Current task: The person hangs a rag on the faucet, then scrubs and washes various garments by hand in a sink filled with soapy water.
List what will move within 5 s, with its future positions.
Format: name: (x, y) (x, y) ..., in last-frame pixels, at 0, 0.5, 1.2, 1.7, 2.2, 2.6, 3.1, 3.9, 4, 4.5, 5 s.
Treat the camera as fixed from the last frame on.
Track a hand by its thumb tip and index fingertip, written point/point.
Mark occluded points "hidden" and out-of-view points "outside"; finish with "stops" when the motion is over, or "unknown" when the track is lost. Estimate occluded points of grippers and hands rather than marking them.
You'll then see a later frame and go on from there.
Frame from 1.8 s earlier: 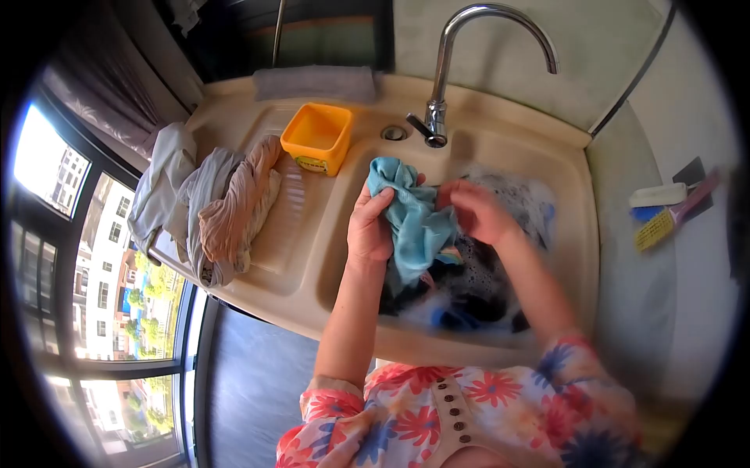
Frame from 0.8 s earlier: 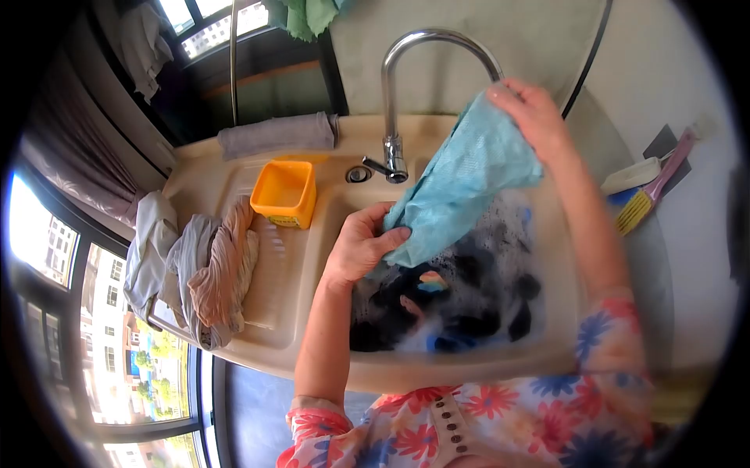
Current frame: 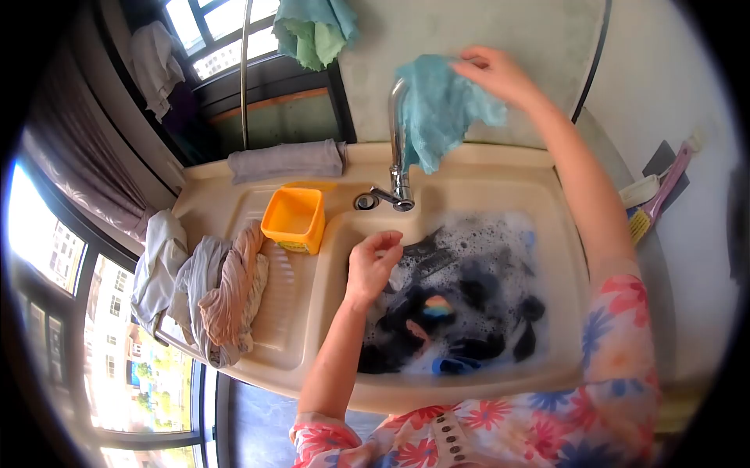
teal rag: (441, 105) (433, 104) (432, 139) stops
black garment with colorful patch: (441, 316) (441, 316) (441, 316) (441, 316) (441, 316) (441, 316) (441, 316) (467, 311) (468, 312) (441, 315) (432, 320)
small pink garment: (417, 332) (417, 332) (417, 332) (417, 332) (417, 332) (417, 332) (417, 332) (417, 332) (449, 328) (397, 349) (404, 333)
left hand: (399, 249)/(397, 237) (406, 278)/(408, 269) (401, 289)/(401, 283) (397, 295)/(400, 289) (393, 297)/(395, 290) (393, 298)/(395, 292) (396, 297)/(396, 290) (427, 316)/(431, 296) (442, 314)/(450, 298) (353, 340)/(351, 333) (367, 305)/(364, 301)
right hand: (459, 67)/(462, 61) (444, 83)/(443, 66) (477, 292)/(473, 290) (467, 326)/(463, 324) (467, 326)/(463, 324) (468, 327)/(464, 326) (469, 320)/(466, 317) (481, 287)/(480, 281) (479, 293)/(480, 285) (482, 281)/(478, 275) (464, 334)/(459, 320)

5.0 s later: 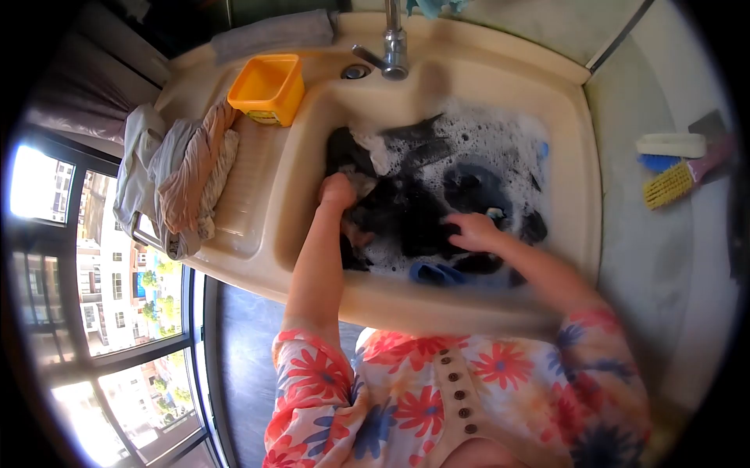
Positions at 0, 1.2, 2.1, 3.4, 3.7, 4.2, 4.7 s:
white striped garment: (359, 185) (443, 165) (450, 169) (467, 168) (478, 166) (464, 183) (464, 189)
black garment with colorful patch: (416, 216) (457, 237) stops
left hand: (347, 190)/(344, 185) (454, 193)/(443, 185) (420, 165)/(420, 164) (442, 172)/(435, 165) (422, 127)/(427, 132) (431, 146)/(444, 150) (449, 145)/(460, 156)
right hand: (451, 240)/(448, 223) (464, 177)/(470, 178) (507, 156)/(511, 155) (511, 151)/(516, 160) (514, 142)/(510, 141) (463, 147)/(459, 148) (453, 145)/(459, 152)

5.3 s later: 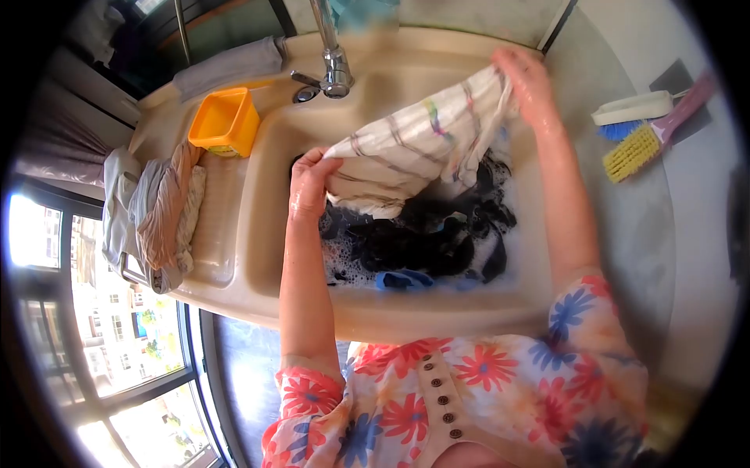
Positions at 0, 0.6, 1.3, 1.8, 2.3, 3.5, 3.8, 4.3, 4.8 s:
white striped garment: (416, 146) (401, 173) (410, 185) (410, 179) (407, 174) (404, 179) (419, 166) (425, 169) (416, 177)
left hand: (338, 160)/(340, 153) (358, 154)/(373, 151) (397, 172)/(400, 157) (376, 174)/(366, 175) (366, 154)/(372, 156) (388, 160)/(400, 148) (409, 195)/(407, 184) (414, 185)/(419, 187) (413, 184)/(414, 185)
right hand: (499, 50)/(493, 58) (435, 142)/(429, 141) (402, 167)/(406, 162) (458, 135)/(455, 137) (421, 146)/(411, 139) (412, 169)/(416, 168) (452, 132)/(437, 133) (457, 134)/(441, 134) (436, 169)/(431, 174)

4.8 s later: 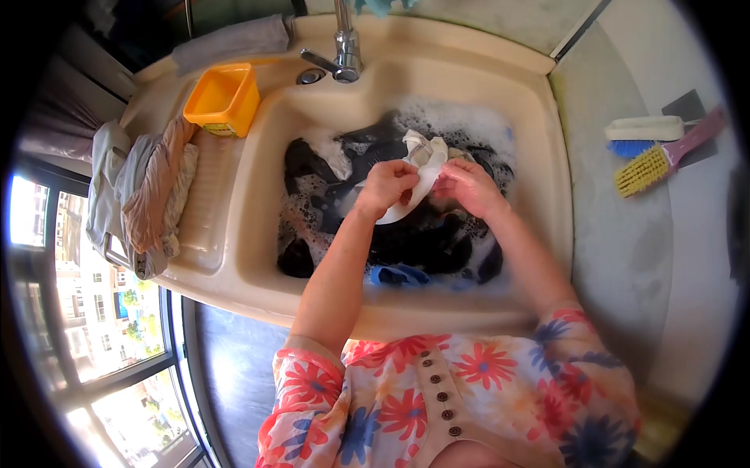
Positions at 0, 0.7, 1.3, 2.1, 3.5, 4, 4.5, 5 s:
white striped garment: (422, 172) (415, 177) (414, 170) (400, 98) (393, 146) (394, 207) (342, 205) (339, 208)
left hand: (418, 178)/(419, 179) (411, 163)/(418, 167) (389, 146)/(396, 145) (176, 89)/(188, 79) (131, 120)/(133, 112) (371, 164)/(373, 156) (405, 191)/(403, 181) (421, 202)/(420, 185)
right hand: (444, 166)/(438, 170) (418, 159)/(418, 163) (445, 153)/(442, 159) (595, 2)/outside (575, 95)/(565, 92) (490, 125)/(493, 140) (428, 176)/(424, 179) (416, 190)/(410, 177)

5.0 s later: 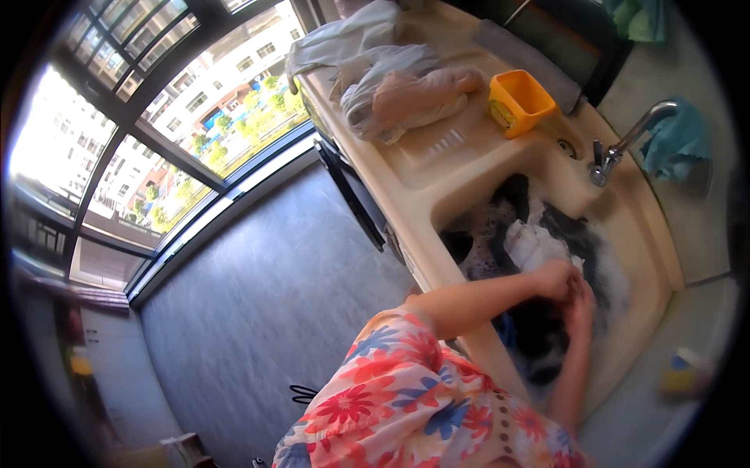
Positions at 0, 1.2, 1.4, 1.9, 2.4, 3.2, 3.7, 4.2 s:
teal rag: (676, 138) (676, 138) (676, 138) (680, 121) (433, 182) (557, 174) (585, 245) (599, 204)
white striped garment: (537, 248) (554, 270) (556, 274) (562, 277) (570, 277) (548, 266) stops
left hand: (571, 293)/(577, 284) (559, 272)/(559, 266) (555, 278)/(556, 271) (546, 262)/(552, 258) (561, 261)/(565, 257) (568, 159)/(573, 161) (594, 235)/(592, 227) (599, 163)/(607, 189)
right hand: (573, 284)/(573, 273) (615, 263)/(614, 256) (683, 205)/(687, 197) (695, 99)/(696, 98) (456, 198)/(452, 167) (593, 194)/(577, 198) (552, 222)/(559, 212) (626, 169)/(604, 196)

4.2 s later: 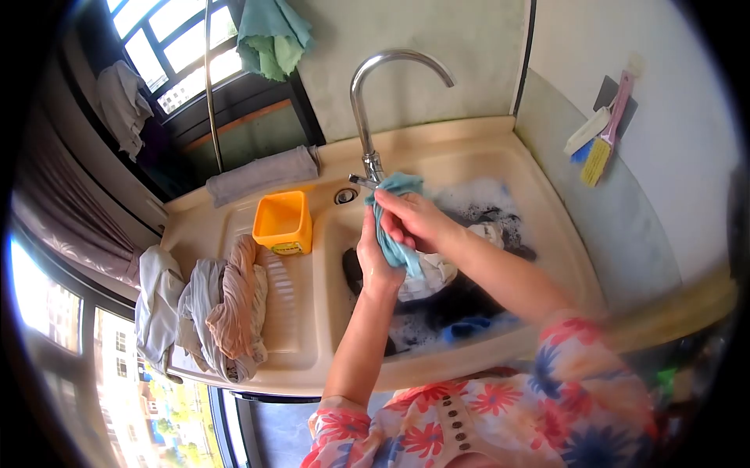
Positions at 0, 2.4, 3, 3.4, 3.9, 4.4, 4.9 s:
teal rag: (398, 222) (381, 96) stops
left hand: (363, 211)/(388, 217) (408, 27)/(390, 29) (324, 428)/(321, 423) outside outside outside (347, 383)/(345, 376)
right hand: (380, 192)/(392, 229) (531, 270)/(526, 269) (466, 369)/(463, 369) outside outside outside (451, 275)/(439, 267)

